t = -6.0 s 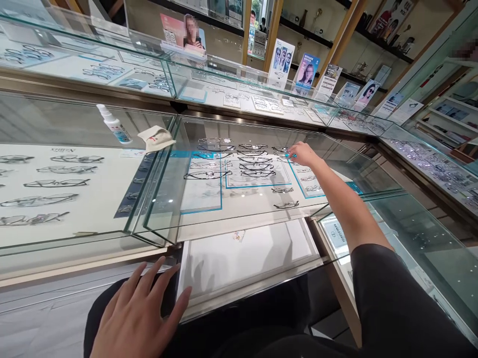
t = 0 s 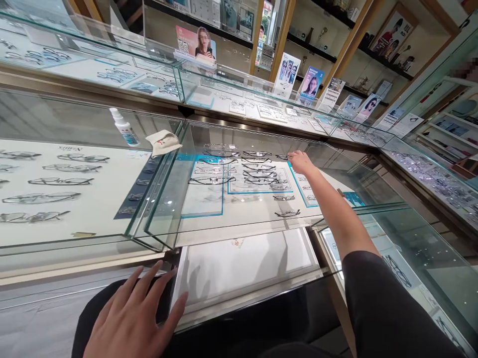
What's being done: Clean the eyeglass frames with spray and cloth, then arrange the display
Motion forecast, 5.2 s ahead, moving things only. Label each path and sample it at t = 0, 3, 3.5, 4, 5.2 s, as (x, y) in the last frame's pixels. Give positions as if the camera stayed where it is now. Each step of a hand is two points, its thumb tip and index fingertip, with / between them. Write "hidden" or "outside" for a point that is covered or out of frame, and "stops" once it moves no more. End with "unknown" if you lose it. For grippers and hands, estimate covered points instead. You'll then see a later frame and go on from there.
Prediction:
dark metal eyeglasses: (286, 157) hidden hidden hidden (280, 174)
black oval-rimmed eyeglasses: (261, 180) (261, 180) (261, 180) (265, 182) (280, 265)
black slim eyeglasses: (259, 174) (259, 174) (259, 174) (265, 176) (280, 258)
left hand: (181, 295)/(175, 273) (199, 288)/(193, 248) (202, 303)/(214, 277) (256, 185)/(255, 182) (263, 262)/(262, 268)
right hand: (292, 161)/(287, 161) (255, 212)/(252, 213) (293, 197)/(290, 204) (312, 189)/(313, 190) (312, 190)/(312, 190)

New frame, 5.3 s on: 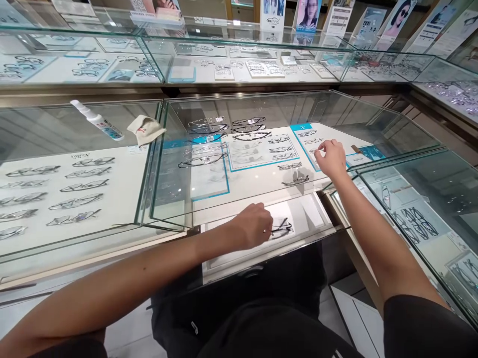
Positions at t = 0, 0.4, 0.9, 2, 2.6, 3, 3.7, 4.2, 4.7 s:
black oval-rimmed eyeglasses: (279, 232) (261, 188) (260, 188) (256, 189) stops
black slim eyeglasses: (279, 227) (260, 183) (259, 182) (255, 175) stops
black thin-rimmed eyeglasses: (252, 136) (252, 136) (252, 136) (252, 136) (252, 136) (252, 136) (253, 132) (277, 155) (271, 227)
black thin-rimmed eyeglasses: (247, 128) (247, 128) (247, 128) (247, 128) (247, 128) (252, 126) (253, 125) (277, 148) (270, 221)
left hand: (265, 230)/(264, 236) (257, 189)/(256, 193) (260, 191)/(254, 193) (257, 180)/(252, 182) (284, 207)/(274, 210) (252, 136)/(247, 134) (251, 134)/(246, 135) (267, 158)/(261, 162) (263, 225)/(261, 229)
right hand: (317, 151)/(318, 151) (317, 150)/(318, 151) (316, 150)/(318, 151) (316, 151)/(318, 151) (319, 154)/(318, 147) (318, 154)/(319, 151) (315, 169)/(315, 160) (321, 177)/(312, 169) (317, 178)/(313, 172)

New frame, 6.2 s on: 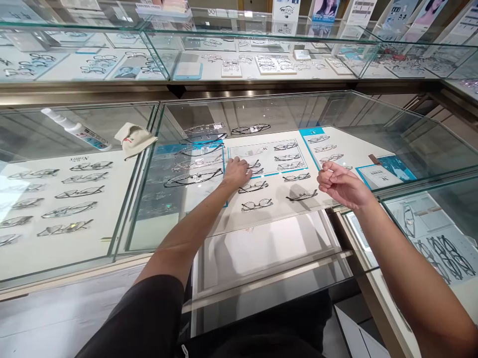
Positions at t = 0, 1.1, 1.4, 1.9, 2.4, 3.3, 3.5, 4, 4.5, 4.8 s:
dark narrow eyeglasses: (250, 129) (250, 129) (250, 129) (250, 129) (252, 128) (261, 231) (249, 200) (240, 157) (243, 153) (245, 151)
left hand: (252, 170)/(249, 170) (257, 168)/(253, 167) (272, 201)/(271, 202) (264, 152)/(258, 153) (255, 126)/(250, 124) (256, 226)/(256, 228) (249, 198)/(251, 198) (244, 160)/(246, 160) unknown
right hand: (328, 181)/(327, 170) (327, 179)/(326, 169) (328, 181)/(325, 170) (323, 182)/(330, 178) (324, 183)/(322, 174) (325, 185)/(330, 180) (323, 186)/(328, 181) (318, 181)/(325, 181) (321, 182)/(328, 181) (322, 181)/(327, 181)

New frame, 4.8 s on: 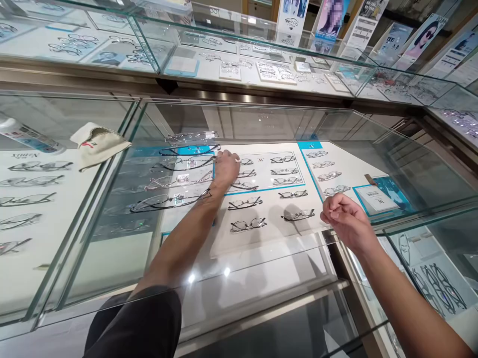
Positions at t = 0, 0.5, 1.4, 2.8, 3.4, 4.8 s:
black and pink eyeglasses bunch: (173, 196) (173, 196) (173, 196) (173, 196) (173, 196) outside
left hand: (238, 164)/(239, 163) (241, 185)/(240, 186) (254, 271)/(248, 273) outside outside outside
right hand: (329, 212)/(334, 211) (328, 211)/(333, 209) (320, 214)/(328, 209) outside outside (180, 317)/(182, 325)

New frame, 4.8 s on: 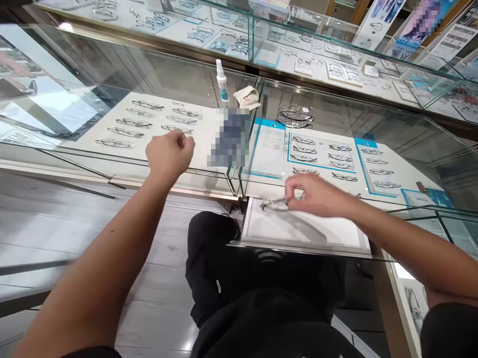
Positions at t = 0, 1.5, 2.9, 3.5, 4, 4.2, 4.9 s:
black and pink eyeglasses bunch: (276, 205) (263, 166) stops
bunch of dark wire eyeglasses: (296, 116) (296, 116) (294, 115) (292, 116) (279, 195) (272, 223) (271, 151)
left hand: (189, 141)/(185, 150) (196, 140)/(186, 135) stops
right hand: (288, 201)/(293, 202) (270, 162)/(268, 165) (294, 123)/(297, 122) (293, 120)/(296, 123) (295, 195)/(297, 194) (286, 223)/(288, 221) (275, 154)/(274, 155)

